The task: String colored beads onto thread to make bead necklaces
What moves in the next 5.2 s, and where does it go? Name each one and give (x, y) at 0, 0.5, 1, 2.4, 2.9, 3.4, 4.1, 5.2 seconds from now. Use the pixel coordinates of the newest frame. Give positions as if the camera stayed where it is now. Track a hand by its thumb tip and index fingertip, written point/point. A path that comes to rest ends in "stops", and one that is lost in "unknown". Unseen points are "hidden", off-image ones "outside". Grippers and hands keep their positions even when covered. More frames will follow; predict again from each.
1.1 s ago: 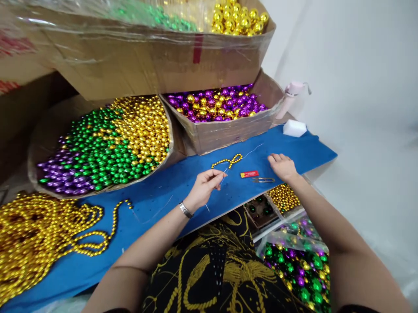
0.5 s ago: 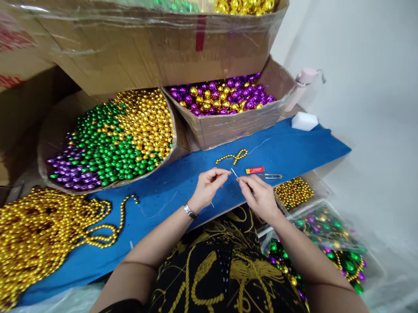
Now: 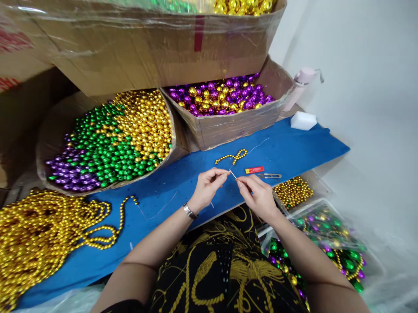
long thin needle: (234, 176) (234, 176) (232, 178) (248, 137) hidden (179, 69) (163, 161) (187, 149)
thin white thread: (229, 172) (229, 172) (230, 172) (227, 157) (241, 101) (191, 170) (177, 185) (192, 176)
short gold bead strand: (235, 156) (235, 156) (235, 156) (235, 156) (251, 143) (252, 150) stops
left hand: (228, 176)/(230, 174) (228, 176)/(230, 174) (229, 176)/(231, 174) (217, 168)/(215, 170) (219, 160)/(218, 164) (194, 194)/(196, 187) (132, 151)/(136, 149) (166, 104)/(173, 102)
right hand: (240, 183)/(236, 181) (240, 183)/(236, 181) (238, 184)/(234, 183) (254, 123)/(247, 129) unknown

